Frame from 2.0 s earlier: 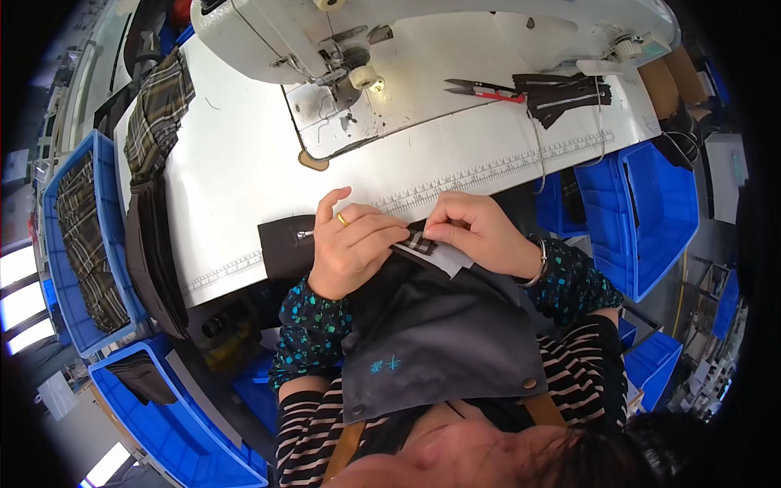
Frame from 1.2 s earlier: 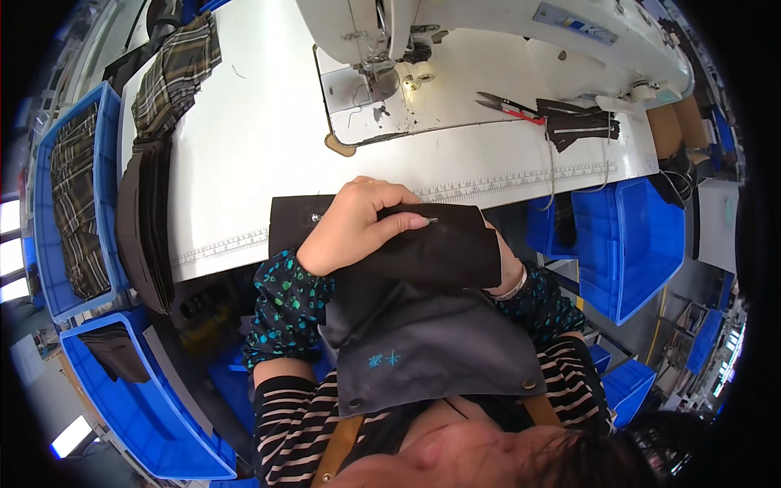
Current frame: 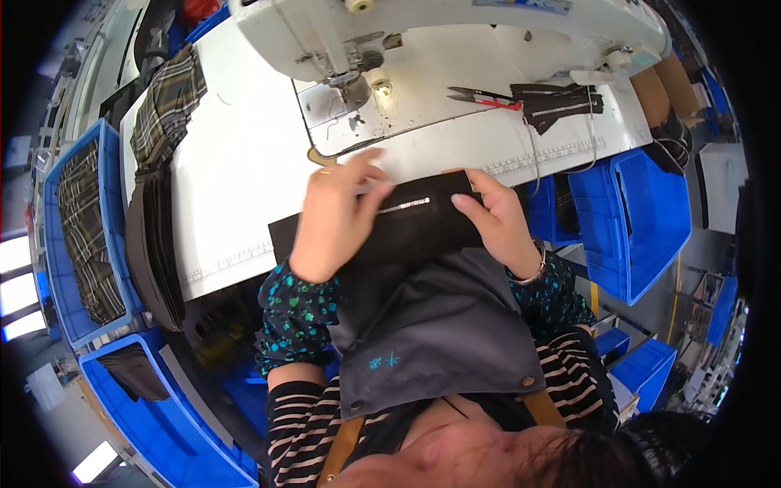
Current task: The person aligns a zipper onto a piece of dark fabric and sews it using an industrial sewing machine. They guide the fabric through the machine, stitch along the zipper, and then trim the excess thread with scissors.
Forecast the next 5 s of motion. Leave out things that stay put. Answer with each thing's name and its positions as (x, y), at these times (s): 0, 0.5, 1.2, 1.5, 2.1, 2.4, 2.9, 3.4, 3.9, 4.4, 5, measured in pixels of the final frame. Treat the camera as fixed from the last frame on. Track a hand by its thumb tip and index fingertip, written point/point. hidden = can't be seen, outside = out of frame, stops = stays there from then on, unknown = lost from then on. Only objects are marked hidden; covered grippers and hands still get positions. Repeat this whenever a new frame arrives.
dark fabric panel with sewn-in zipper: (384, 224) (386, 223) (665, 207) (638, 213) (609, 213) (609, 205) (613, 210) (618, 205) stops
red-handled thread snips: (486, 98) (486, 98) (486, 98) (486, 98) (486, 98) (486, 98) (486, 98) (486, 98) (486, 98) (486, 98) (510, 55)
left hand: (383, 186)/(381, 156) (318, 229)/(294, 213) (357, 206)/(345, 187) (348, 200)/(342, 185) (324, 195)/(318, 189) (319, 191)/(304, 192) (315, 190)/(302, 192) (342, 189)/(334, 189) (365, 195)/(359, 187) (371, 197)/(369, 191) (375, 196)/(371, 190)
right hand: (456, 199)/(445, 172) (462, 196)/(454, 169) (692, 231)/(694, 227) (662, 229)/(663, 227) (590, 238)/(602, 215) (622, 211)/(622, 214) (603, 218)/(608, 209) (601, 193)/(601, 202) (586, 211)/(594, 215) (567, 120)/(561, 103) (515, 74)/(524, 78)

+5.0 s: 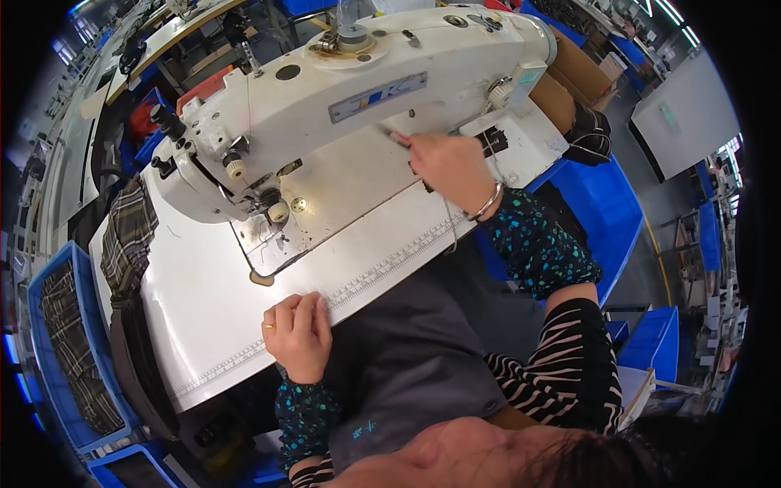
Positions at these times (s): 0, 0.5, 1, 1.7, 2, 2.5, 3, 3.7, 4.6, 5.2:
red-handled thread snips: (400, 138) (429, 130) stops
plaid fabric piece: hidden hidden hidden hidden hidden (112, 237) (262, 299) (293, 281) (316, 281) (317, 283)
dark zipper with metal teeth: hidden hidden hidden hidden hidden hidden (479, 157) (467, 158) (362, 273) (355, 275)
left hand: (317, 300)/(312, 296) (319, 301)/(315, 296) (323, 300)/(311, 285) (253, 237)/(233, 218) (151, 236)/(145, 231) (107, 250)/(108, 255) (244, 337)/(239, 322) (276, 328)/(280, 305) (296, 297)/(297, 260) (283, 287)/(276, 246)
right hand: (413, 151)/(422, 151) (499, 151)/(493, 145) (512, 143)/(498, 131) (522, 134)/(511, 127) (523, 143)/(510, 132) (535, 132)/(525, 121) (516, 144)/(513, 137) (501, 153)/(487, 142) (352, 248)/(328, 235) (326, 257)/(303, 253)

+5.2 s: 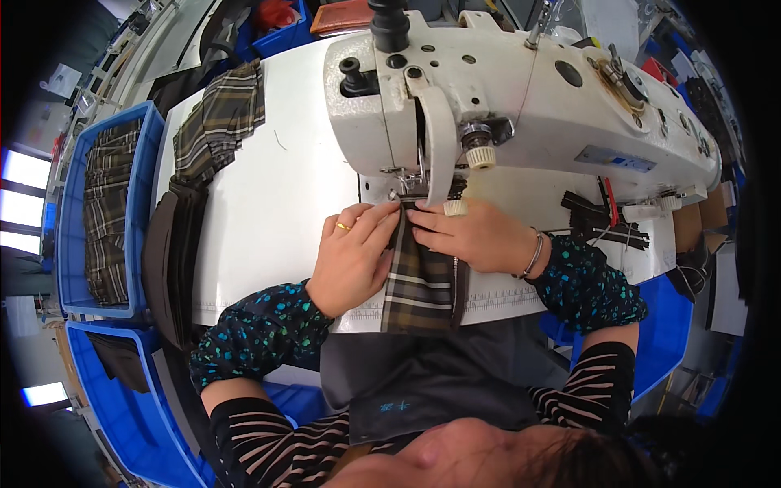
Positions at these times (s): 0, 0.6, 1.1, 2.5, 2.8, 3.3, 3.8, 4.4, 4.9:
plaid fabric piece: (420, 271) (421, 270) (424, 272) (427, 241) (424, 239) (420, 242) (423, 247) stops
dark zipper with metal teeth: (461, 283) (457, 289) (459, 293) (460, 288) (463, 307) (463, 307) (454, 276) (428, 277) (415, 264)
left hand: (379, 255)/(397, 212) (397, 254)/(408, 217) (401, 258)/(408, 210) (406, 323)/(401, 300) (421, 297)/(399, 282) (406, 315)/(413, 306) (414, 328)/(420, 309) (395, 259)/(418, 216) (382, 241)/(407, 209)
right hand: (442, 249)/(420, 233) (438, 232)/(430, 223) (439, 237)/(430, 225) (433, 261)/(397, 250) (445, 285)/(428, 263) (457, 331)/(444, 304) (441, 277)/(439, 253) (432, 248)/(427, 235) (432, 253)/(421, 216)

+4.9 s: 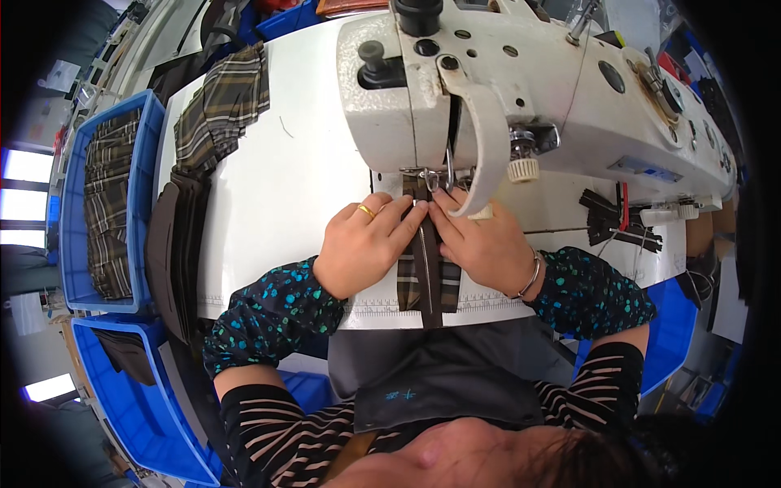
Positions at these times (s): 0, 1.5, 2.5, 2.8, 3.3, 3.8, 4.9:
plaid fabric piece: (432, 246) (437, 256) (451, 253) (451, 254) (452, 243) (457, 235) (456, 243)
dark zipper with metal teeth: (427, 260) (431, 251) (443, 248) (446, 248) (442, 240) (427, 232) (432, 239)
left hand: (393, 235)/(420, 203) (399, 232)/(415, 199) (413, 225)/(425, 192) (414, 219)/(428, 192) (416, 231)/(430, 199) (418, 310)/(427, 282) (426, 312)/(438, 289)
right hand: (444, 248)/(435, 210) (446, 263)/(436, 214) (457, 255)/(455, 224) (457, 253)/(456, 224) (464, 265)/(456, 234) (446, 325)/(437, 304) (439, 250)/(432, 200)

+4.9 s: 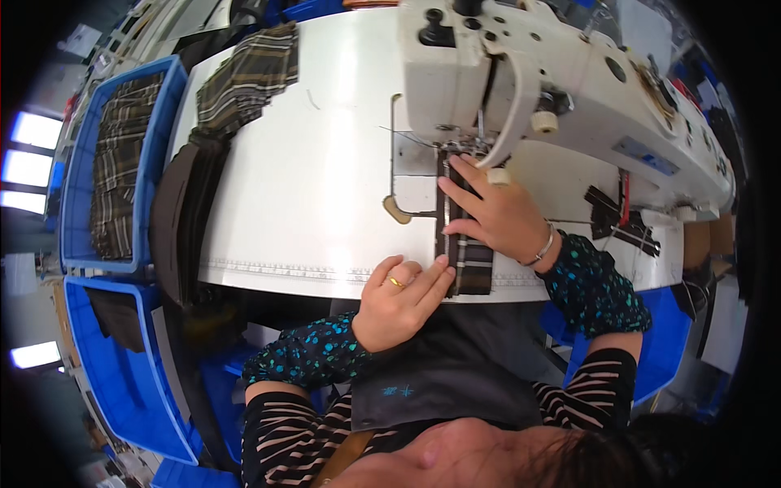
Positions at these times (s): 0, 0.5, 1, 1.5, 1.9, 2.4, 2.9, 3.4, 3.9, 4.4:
plaid fabric piece: (467, 226) (465, 228) (470, 229) (473, 260) (476, 275) (472, 273) (478, 274) stops
dark zipper with metal teeth: (445, 220) (444, 224) (444, 222) (437, 262) (444, 280) (439, 276) (446, 268) (446, 264) (441, 229) (445, 224)
dark fabric panel with slit: hidden (185, 198) (204, 220) (404, 260) (410, 266) (406, 263) (408, 261) (412, 255) (403, 228) (405, 223)
left hand: (432, 291)/(448, 268) (185, 221)/(172, 218) (205, 215)/(197, 214) (433, 185)/(423, 149) (448, 188)/(434, 183) (421, 226)/(436, 176) (442, 215)/(457, 176) (433, 208)/(446, 170) (416, 170)/(420, 149) (429, 214)/(432, 172)
right hand: (450, 232)/(448, 183) (446, 242)/(443, 183) (445, 248)/(445, 182) (454, 239)/(456, 198) (456, 233)/(456, 196) (454, 251)/(457, 200) (458, 255)/(460, 201) (457, 255)/(467, 210) (457, 259)/(448, 195) (456, 261)/(455, 194)

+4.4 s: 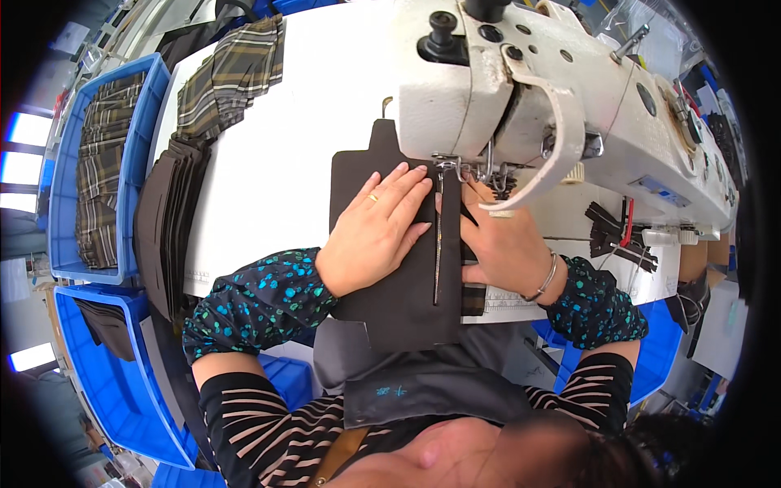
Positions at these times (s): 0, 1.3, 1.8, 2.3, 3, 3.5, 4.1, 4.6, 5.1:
plaid fabric piece: (473, 293) (471, 294) (471, 295) (474, 258) (473, 277) (476, 273) (475, 274) (477, 247) (476, 240)
left hand: (422, 227)/(425, 183) (421, 224)/(432, 185) (419, 224)/(432, 186) (427, 228)/(432, 186) (425, 227)/(428, 186) (427, 217)/(430, 177) (424, 217)/(431, 181) (420, 330)/(432, 298) (406, 313)/(419, 299)
right hand: (449, 274)/(449, 205) (451, 274)/(451, 216) (451, 274)/(450, 216) (466, 232)/(469, 202) (442, 257)/(446, 189) (444, 248)/(449, 183) (442, 250)/(452, 197) (470, 261)/(475, 215) (455, 322)/(447, 306)

